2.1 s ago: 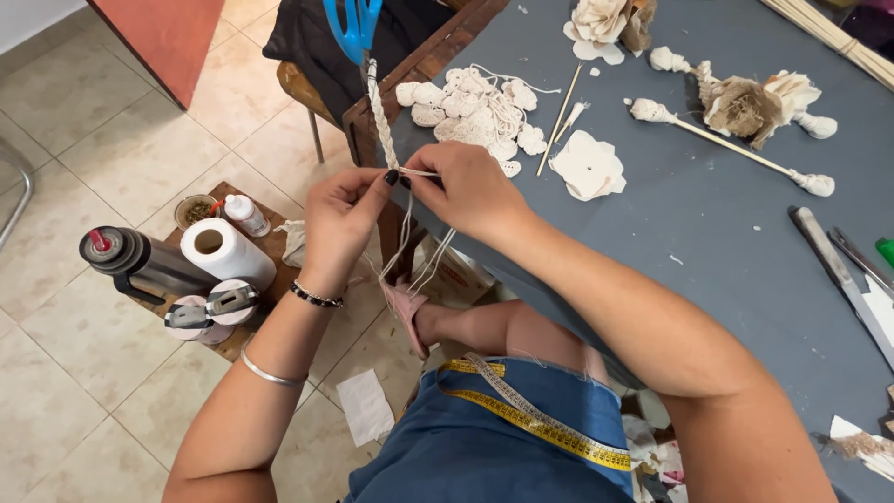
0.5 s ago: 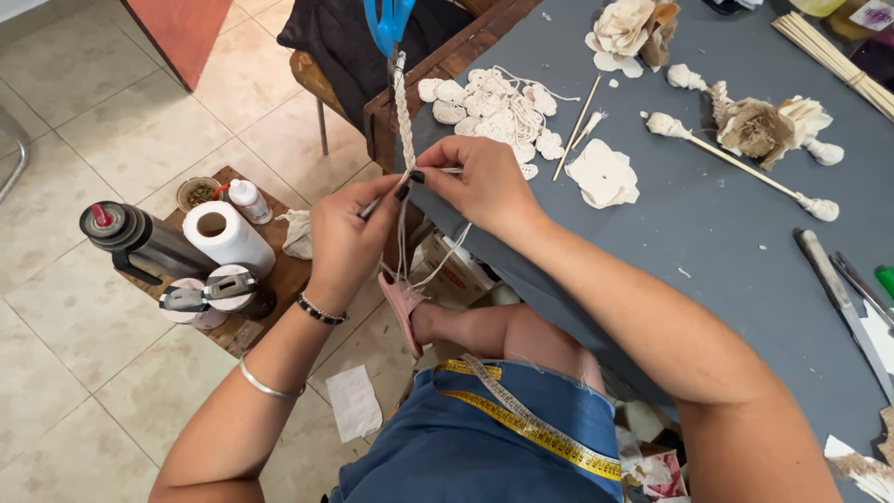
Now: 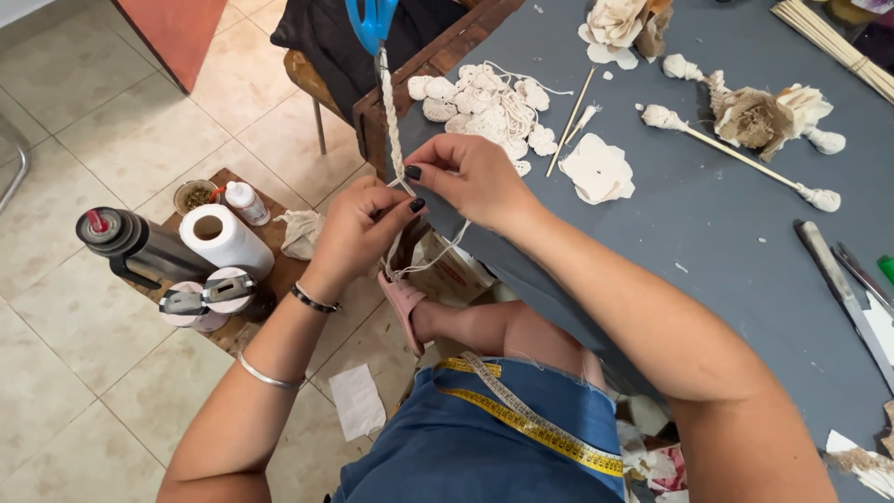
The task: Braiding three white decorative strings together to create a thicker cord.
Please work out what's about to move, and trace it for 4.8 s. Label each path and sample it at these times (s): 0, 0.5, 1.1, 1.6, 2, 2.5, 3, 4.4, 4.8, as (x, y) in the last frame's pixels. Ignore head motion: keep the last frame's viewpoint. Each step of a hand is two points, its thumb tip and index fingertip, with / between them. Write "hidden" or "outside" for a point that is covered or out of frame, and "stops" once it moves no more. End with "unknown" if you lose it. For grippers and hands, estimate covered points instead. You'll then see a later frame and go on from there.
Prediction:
left hand: (417, 204)/(418, 204) (391, 174)/(390, 175) (407, 183)/(414, 185) (404, 181)/(410, 177) (400, 193)/(398, 180) (415, 212)/(418, 219) (411, 208)/(404, 210) (399, 202)/(400, 197) (384, 199)/(386, 189)
right hand: (413, 171)/(408, 171) (414, 182)/(411, 166) (405, 240)/(417, 245) (389, 160)/(400, 166) (408, 175)/(406, 177) (416, 181)/(410, 176) (417, 192)/(411, 180) (399, 245)/(403, 251) (393, 185)/(385, 177)

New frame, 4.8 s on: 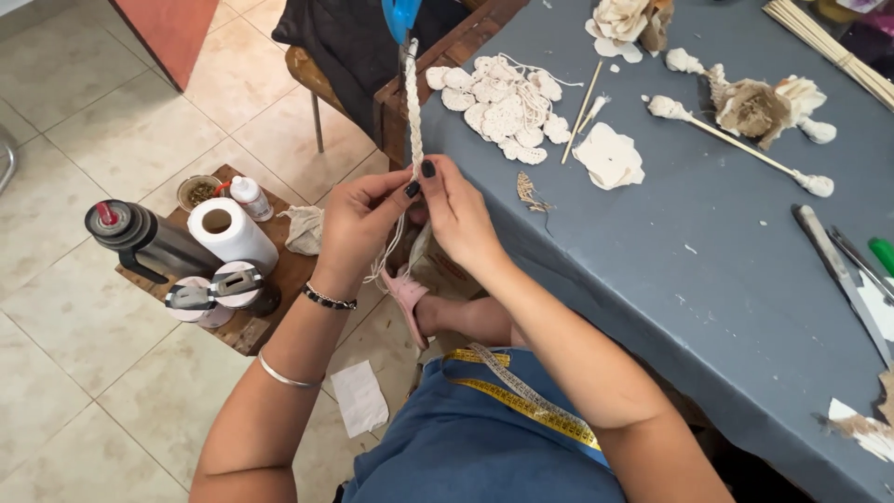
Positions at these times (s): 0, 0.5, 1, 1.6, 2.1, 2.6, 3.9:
white braided strings: (416, 142) (410, 156) stops
left hand: (417, 180)/(417, 171) (405, 193)/(404, 178) (398, 200)/(395, 201) (413, 213)/(404, 220) (416, 211)/(395, 183) (412, 187)/(415, 184) (407, 202)/(407, 186)
right hand: (429, 165)/(416, 160) (413, 190)/(414, 180) (415, 187)/(415, 180) (415, 189)/(411, 181) (419, 191)/(423, 173) (435, 218)/(429, 214) (414, 197)/(412, 189)

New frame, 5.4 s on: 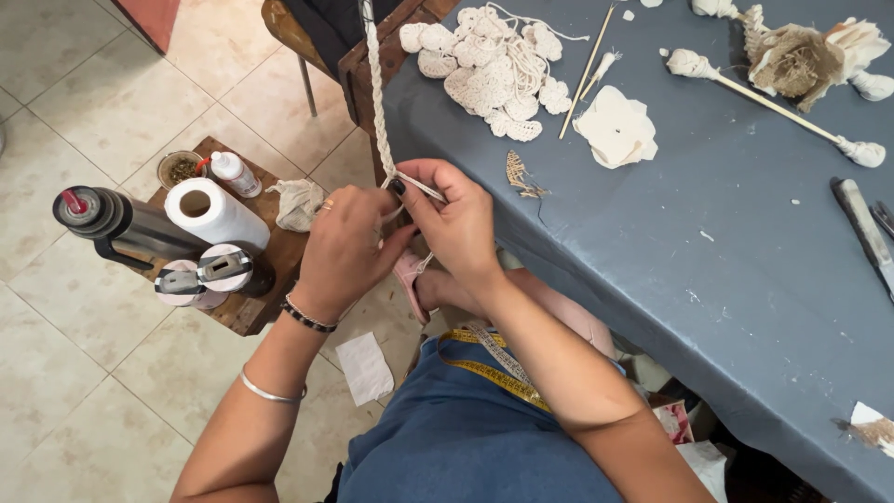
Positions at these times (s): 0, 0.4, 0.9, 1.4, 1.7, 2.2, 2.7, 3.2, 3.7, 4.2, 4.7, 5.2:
white braided strings: (383, 137) (386, 138) (390, 139) (392, 139) (386, 140) (378, 146) (380, 120) (387, 143) (382, 147) (389, 149) (390, 145) (402, 151)
left hand: (409, 222)/(386, 213) (407, 212)/(399, 169) (392, 185)/(395, 172) (398, 190)/(396, 177) (389, 185)/(390, 176) (377, 186)/(377, 176) (389, 192)/(389, 178) (381, 206)/(387, 190) (401, 224)/(404, 232) (406, 227)/(394, 229) (396, 197)/(399, 195) (405, 206)/(406, 199)
right hand: (395, 187)/(396, 172) (404, 181)/(401, 167) (413, 215)/(413, 209) (404, 222)/(407, 201) (425, 208)/(414, 216) (582, 343)/(575, 336) (385, 169)/(364, 162) (392, 197)/(388, 188) (393, 198)/(395, 189) (401, 205)/(402, 194) (409, 201)/(406, 189) (405, 237)/(401, 247)

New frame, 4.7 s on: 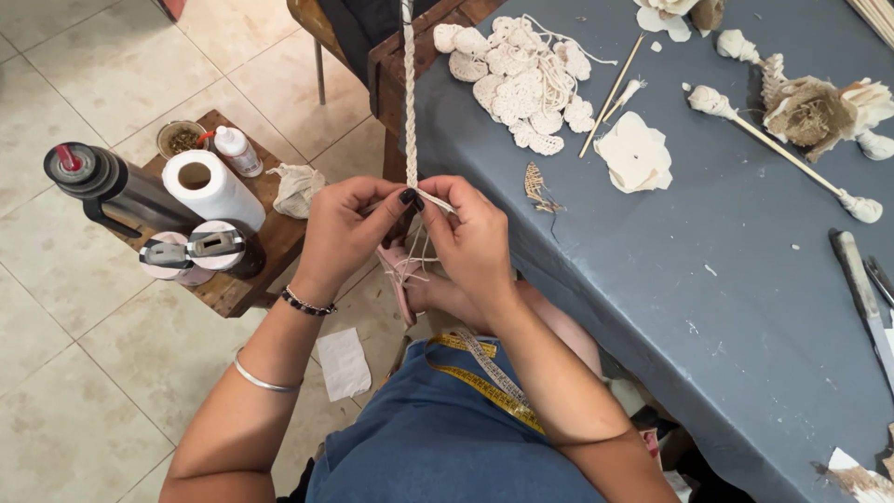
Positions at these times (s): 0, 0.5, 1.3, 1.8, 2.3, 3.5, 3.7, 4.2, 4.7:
white braided strings: (411, 142) (420, 150) (411, 150) (413, 159) (406, 161) (411, 165) (417, 164) (388, 160) (396, 157)
left hand: (409, 195)/(412, 193) (417, 205)/(418, 198) (411, 210)/(410, 199) (399, 218)/(407, 194) (416, 241)/(417, 254) (411, 211)/(410, 204) (414, 212)/(414, 206) (393, 190)/(397, 184) (396, 191)/(399, 188)
right hand: (422, 200)/(421, 188) (411, 236)/(405, 246) (428, 206)/(416, 196) (410, 213)/(413, 204) (407, 219)/(409, 207) (435, 227)/(428, 228) (415, 234)/(409, 249) (484, 385)/(465, 384) (493, 370)/(484, 328)

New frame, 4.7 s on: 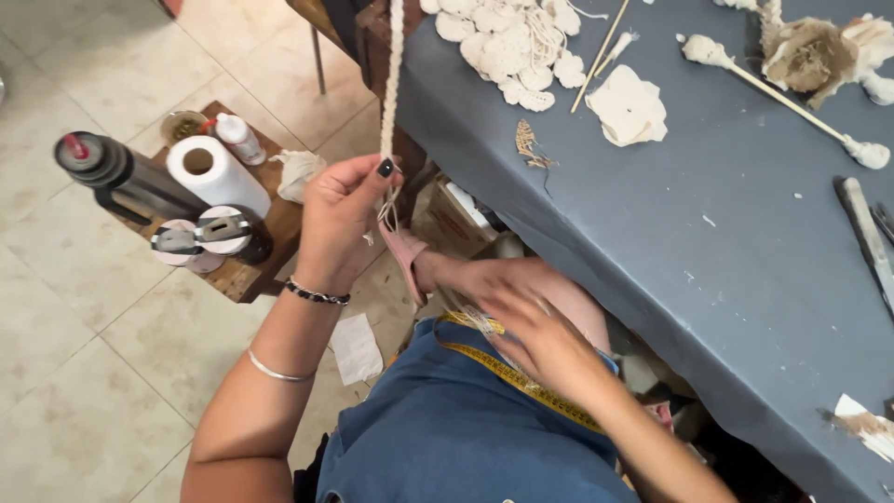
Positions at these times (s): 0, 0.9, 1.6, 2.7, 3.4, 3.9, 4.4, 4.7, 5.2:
white braided strings: (387, 129) (405, 131) (400, 138) stops
left hand: (388, 163)/(392, 161) (405, 192)/(398, 171) (414, 217)/(412, 215) (417, 198)/(417, 193) (404, 207)/(400, 193) (400, 211)/(394, 204) (415, 217)/(412, 222) (427, 231)/(411, 225) (408, 199)/(406, 197)
right hand: (496, 339)/(485, 298) (411, 192)/(408, 182) (411, 198)/(406, 190) (417, 223)/(410, 225) (430, 177)/(418, 175) (417, 199)/(416, 187) (413, 202)/(412, 189) (411, 207)/(413, 190) (427, 211)/(423, 197)

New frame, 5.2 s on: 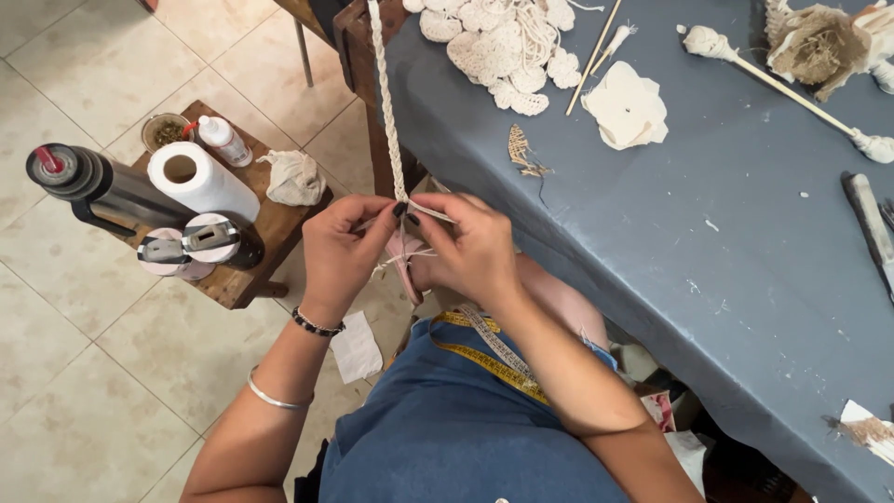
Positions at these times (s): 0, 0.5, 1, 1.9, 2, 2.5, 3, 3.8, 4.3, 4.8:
white braided strings: (394, 142) (401, 146) (392, 149) (385, 153) (388, 152) (395, 155) (393, 155) (398, 159) (391, 161) (380, 163)
left hand: (398, 204)/(396, 202) (411, 213)/(408, 206) (396, 215)/(393, 204) (411, 242)/(410, 250) (413, 242)/(409, 242) (405, 240)/(392, 226) (401, 212)/(403, 213) (409, 220)/(413, 219) (391, 212)/(395, 215) (378, 214)/(385, 213)
right hand: (418, 217)/(414, 202) (405, 242)/(400, 255) (422, 189)/(409, 185) (401, 219)/(401, 206) (407, 219)/(406, 209) (408, 220)/(405, 210) (423, 221)/(419, 216) (403, 241)/(408, 258) (465, 254)/(459, 224) (589, 352)/(565, 342)

